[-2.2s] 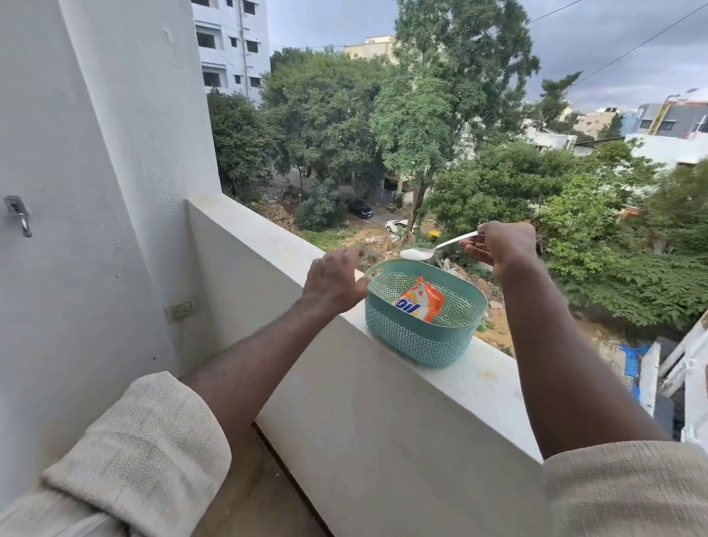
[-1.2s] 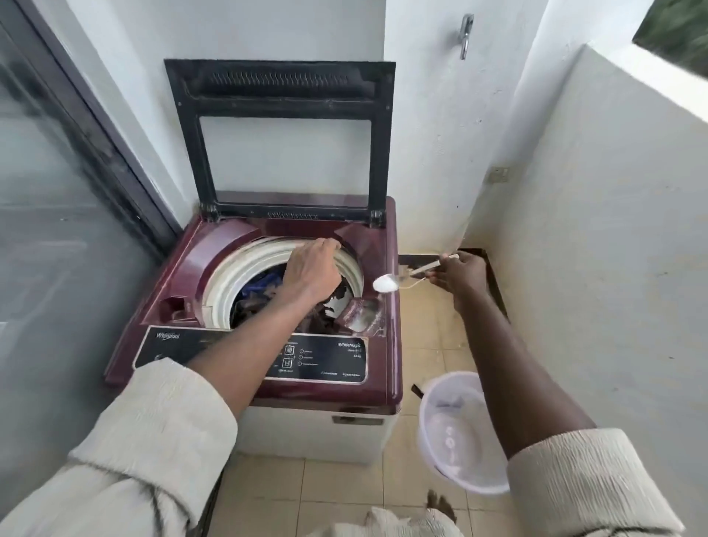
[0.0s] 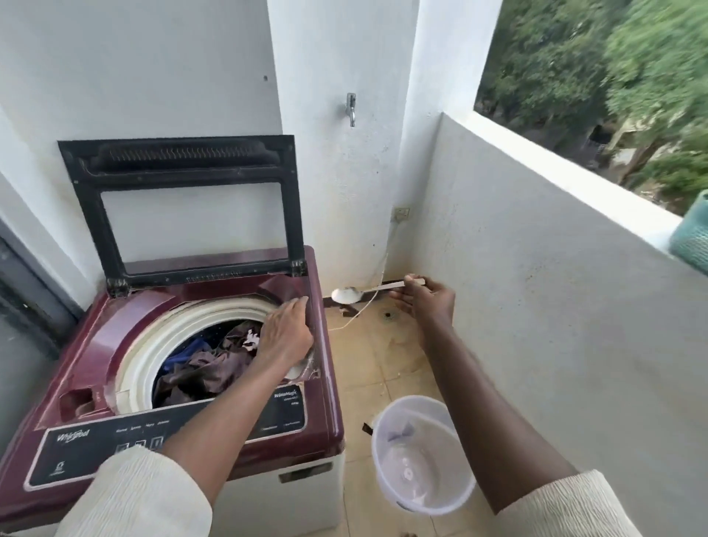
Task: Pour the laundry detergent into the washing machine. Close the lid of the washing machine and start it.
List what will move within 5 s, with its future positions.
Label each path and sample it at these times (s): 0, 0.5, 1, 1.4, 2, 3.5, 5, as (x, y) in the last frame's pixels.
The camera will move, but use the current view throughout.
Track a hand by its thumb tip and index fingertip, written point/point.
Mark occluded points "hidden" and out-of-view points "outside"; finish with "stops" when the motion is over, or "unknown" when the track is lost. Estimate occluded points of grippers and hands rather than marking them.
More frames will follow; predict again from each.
white plastic spoon: (376, 289) outside outside outside hidden hidden hidden
left hand: (295, 326)/(301, 294) (621, 241)/(635, 212) outside outside outside/(679, 185) (196, 210)/(164, 178) (159, 178)/(147, 160)
right hand: (406, 279)/(405, 279) outside outside outside outside (197, 193)/(213, 161) (146, 155)/(193, 164)

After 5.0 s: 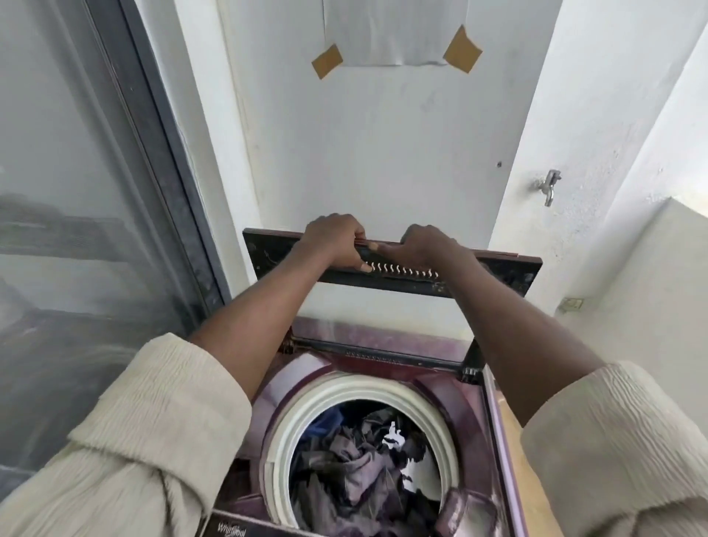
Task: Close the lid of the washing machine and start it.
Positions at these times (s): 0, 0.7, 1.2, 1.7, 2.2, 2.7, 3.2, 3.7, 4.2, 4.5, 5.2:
maroon washing machine lid with window: (387, 301) (348, 433) (353, 445) stops
left hand: (371, 267)/(361, 244) (332, 488)/(338, 467) (315, 519)/(332, 505) (321, 531)/(331, 500) outside outside outside outside outside/(261, 530) outside/(260, 514) outside/(258, 514)
right hand: (369, 245)/(410, 258) (336, 484)/(382, 499) (358, 533)/outside (385, 528)/(381, 517) (406, 536)/(404, 496) outside/(401, 514) outside/(426, 531) outside stops

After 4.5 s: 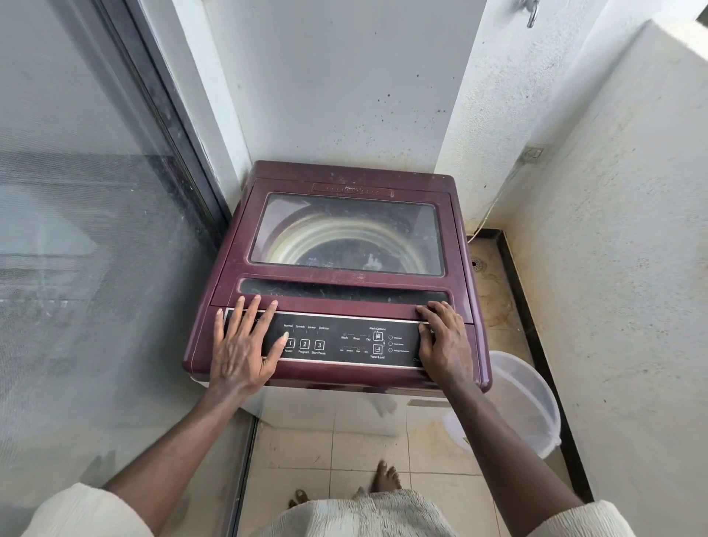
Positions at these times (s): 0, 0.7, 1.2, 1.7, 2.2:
left hand: (282, 333)/(270, 305) (283, 334)/(269, 306) (284, 333)/(269, 305) (285, 334)/(270, 308) (291, 246)/(269, 206)
right hand: (425, 328)/(422, 312) (425, 328)/(423, 311) (425, 327)/(422, 311) (424, 328)/(422, 311) (407, 218)/(423, 184)

